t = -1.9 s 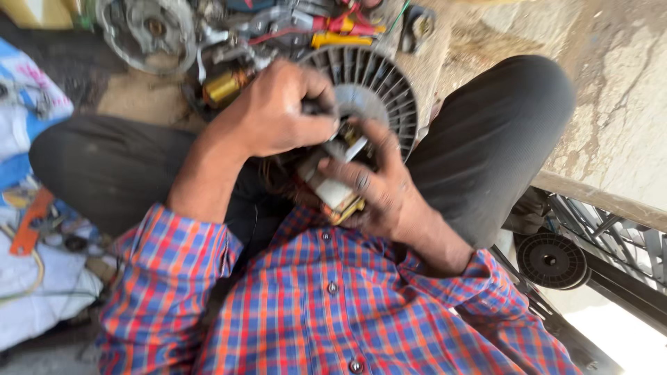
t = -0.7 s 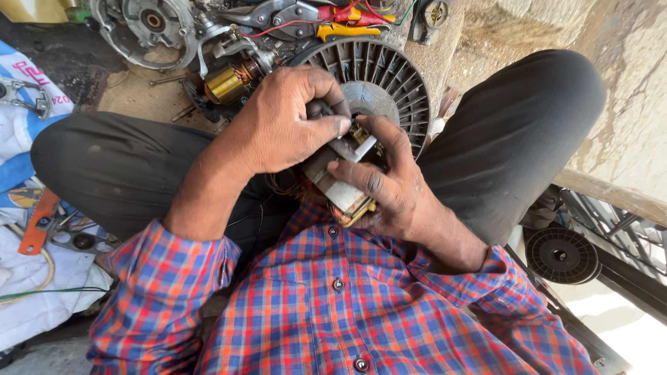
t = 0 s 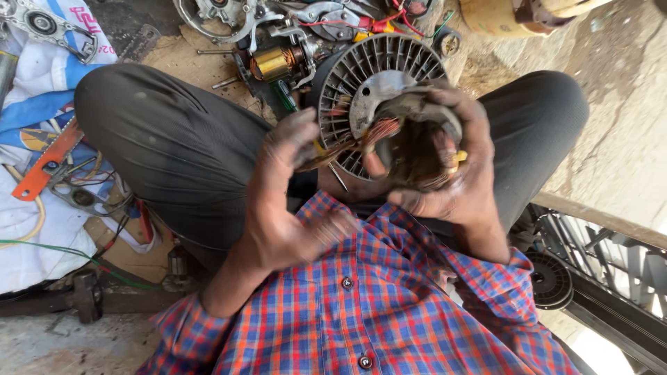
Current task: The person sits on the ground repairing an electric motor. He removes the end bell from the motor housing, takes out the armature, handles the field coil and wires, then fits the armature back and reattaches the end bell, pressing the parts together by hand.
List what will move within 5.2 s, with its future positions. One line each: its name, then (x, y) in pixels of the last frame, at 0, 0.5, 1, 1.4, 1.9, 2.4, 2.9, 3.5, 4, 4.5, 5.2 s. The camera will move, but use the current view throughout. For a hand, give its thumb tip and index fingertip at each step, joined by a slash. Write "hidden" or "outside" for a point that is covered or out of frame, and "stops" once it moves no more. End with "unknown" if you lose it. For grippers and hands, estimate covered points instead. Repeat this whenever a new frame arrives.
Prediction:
motor stator with copper field coils and wires: (413, 141) (296, 174) (182, 177) (146, 244) (173, 224) (59, 292) (108, 277) (141, 194) (174, 197) (150, 208) (134, 212)
metal end bracket with brush holders: (415, 92) (290, 119) (250, 154) (214, 183) (189, 161) (183, 228) (200, 210) (219, 193) (238, 205) (222, 213) (210, 215)
left hand: (344, 223)/(306, 130) (309, 203)/(261, 134) (222, 234)/(147, 141) (74, 220)/(96, 182) (194, 274)/(129, 153) (29, 283)/(4, 206) (51, 275)/(58, 219) (134, 196)/(151, 164) (147, 211)/(163, 160) (140, 253)/(147, 178) (76, 196)/(133, 169)
right hand: (399, 201)/(437, 93) (361, 128)/(310, 97) (257, 134)/(242, 123) (215, 150)/(186, 155) (200, 125)/(162, 170) (155, 157)/(158, 210) (188, 152)/(175, 181) (185, 56)/(191, 67) (179, 65)/(185, 69) (222, 30)/outside (227, 197)/(224, 180)

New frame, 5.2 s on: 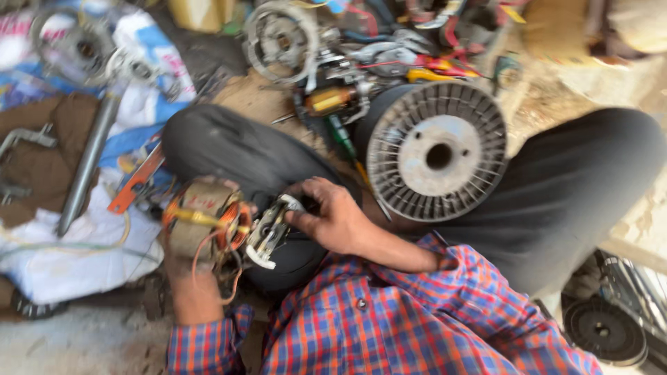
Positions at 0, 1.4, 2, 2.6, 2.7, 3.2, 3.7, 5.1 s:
motor stator with copper field coils and wires: (206, 220) (415, 169) (411, 144) (388, 239) (377, 225) (356, 164) (378, 180) (415, 213)
metal end bracket with brush holders: (271, 230) (450, 183) (464, 160) (457, 214) (463, 225) (466, 178) (466, 189) (432, 163)
left hand: (163, 203)/(209, 181) (406, 211)/(408, 122) (404, 188)/(403, 93) (381, 308)/(380, 187) (365, 302)/(366, 168) (335, 210)/(346, 126) (368, 238)/(369, 123) (415, 250)/(446, 185)
right hand: (288, 215)/(286, 198) (472, 167)/(474, 134) (489, 147)/(491, 122) (481, 228)/(486, 157) (491, 245)/(491, 165) (499, 177)/(483, 141) (496, 185)/(488, 145) (492, 194)/(436, 163)

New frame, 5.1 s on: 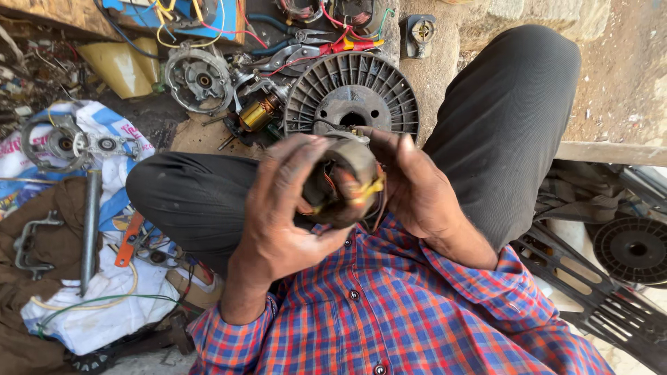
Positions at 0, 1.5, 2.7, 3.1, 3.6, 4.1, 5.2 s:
motor stator with copper field coils and wires: (339, 182) (359, 199) (420, 129) (441, 95) (424, 131) (378, 258) (382, 305)
metal end bracket with brush holders: (349, 135) (358, 155) (370, 130) (395, 118) (385, 160) (371, 220) (375, 265)
left hand: (353, 217)/(320, 143) (359, 239)/(347, 173) (339, 203)/(322, 178) (111, 265)/(90, 263) (240, 208)/(219, 197) (348, 234)/(338, 218) (350, 275)/(356, 259)
right hand: (406, 143)/(361, 135) (380, 213)/(354, 137) (461, 117)/(425, 104) (487, 87)/(445, 85) (464, 124)/(426, 95) (398, 292)/(372, 195) (403, 340)/(373, 256)

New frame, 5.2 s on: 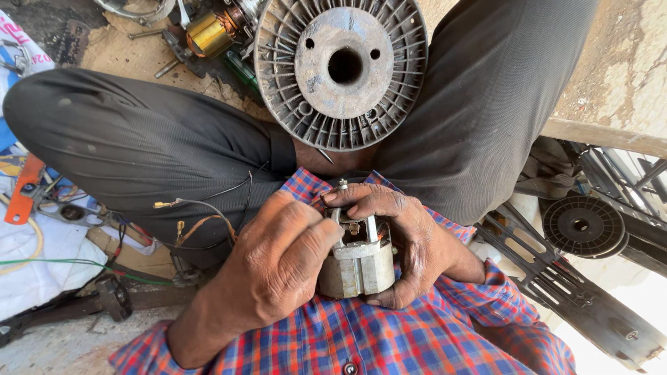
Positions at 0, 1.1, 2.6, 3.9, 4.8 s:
motor stator with copper field coils and wires: (356, 268) (363, 289) (388, 229) (353, 279) (356, 286)
metal end bracket with brush holders: (354, 226) (359, 241) (387, 188) (353, 240) (342, 240)
left hand: (327, 237)/(338, 220) (349, 266)/(346, 253) (34, 124)/(22, 125) (72, 207)/(60, 198) (353, 285)/(339, 265)
right hand: (374, 303)/(353, 216) (374, 259)/(360, 243) (423, 192)/(410, 178) (367, 245)/(354, 234) (349, 251)/(336, 238)

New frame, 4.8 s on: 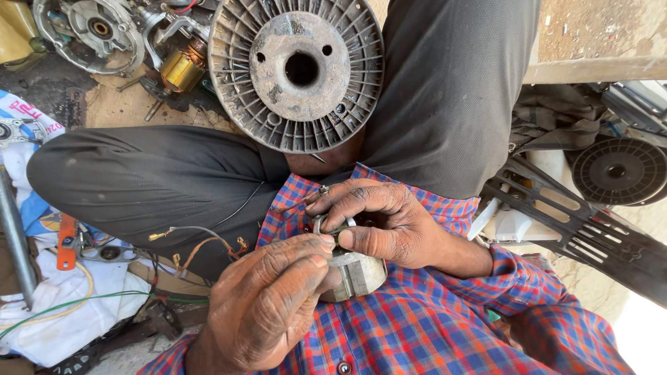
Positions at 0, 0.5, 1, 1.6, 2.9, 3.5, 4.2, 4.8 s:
motor stator with copper field coils and wires: (354, 275) (357, 274) (371, 275) (362, 279) (354, 272) (355, 274) (351, 266) (353, 261)
metal end bracket with brush holders: (333, 233) (331, 232) (331, 228) (337, 227) (342, 228) (342, 230) (343, 226) (349, 224)
left hand: (344, 275)/(318, 259) (344, 271)/(329, 257) (357, 268)/(350, 252) (344, 258)/(349, 240) (315, 256)/(323, 237) (328, 254)/(325, 243) (247, 211)/(222, 192) (323, 238)/(335, 218)
right hand: (342, 242)/(328, 232) (342, 242)/(328, 232) (342, 241)/(328, 232) (351, 244)/(335, 235) (361, 235)/(347, 226) (358, 234)/(343, 227) (358, 225)/(343, 218) (357, 213)/(334, 210)

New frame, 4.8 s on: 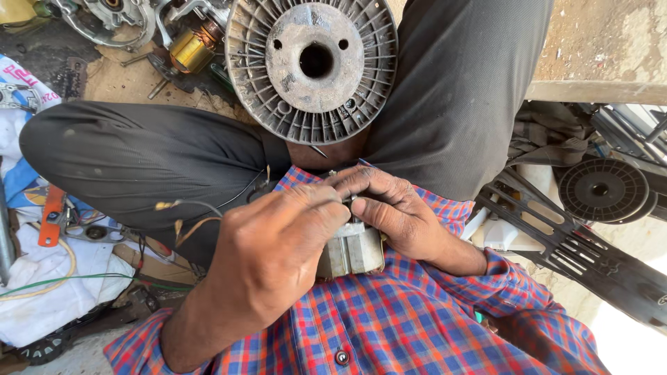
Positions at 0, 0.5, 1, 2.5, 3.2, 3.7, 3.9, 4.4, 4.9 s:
motor stator with copper field coils and wires: (350, 253) (339, 217) (370, 168) (401, 100) (400, 95) (394, 99) (401, 96) (391, 97) (391, 95)
metal end bracket with brush holders: (349, 217) (334, 178) (366, 122) (357, 129) (358, 123) (350, 127) (357, 122) (348, 122) (348, 118)
thin metal pick tool: hidden hidden hidden (334, 165) (341, 155) (326, 160) (334, 166) (336, 165) (351, 180)
left hand: (326, 227)/(340, 207) (269, 140)/(272, 124) (243, 46)/(233, 23) (325, 169)/(319, 154) (329, 161)/(330, 164) (323, 164)/(313, 144) (332, 162)/(322, 141) (334, 165)/(329, 147) (344, 170)/(343, 160)
right hand: (358, 206)/(335, 202) (358, 244)/(330, 162) (413, 158)/(364, 113) (435, 72)/(350, 75) (434, 70)/(356, 79) (434, 73)/(361, 69) (434, 78)/(353, 68) (426, 70)/(357, 64) (427, 72)/(344, 74)

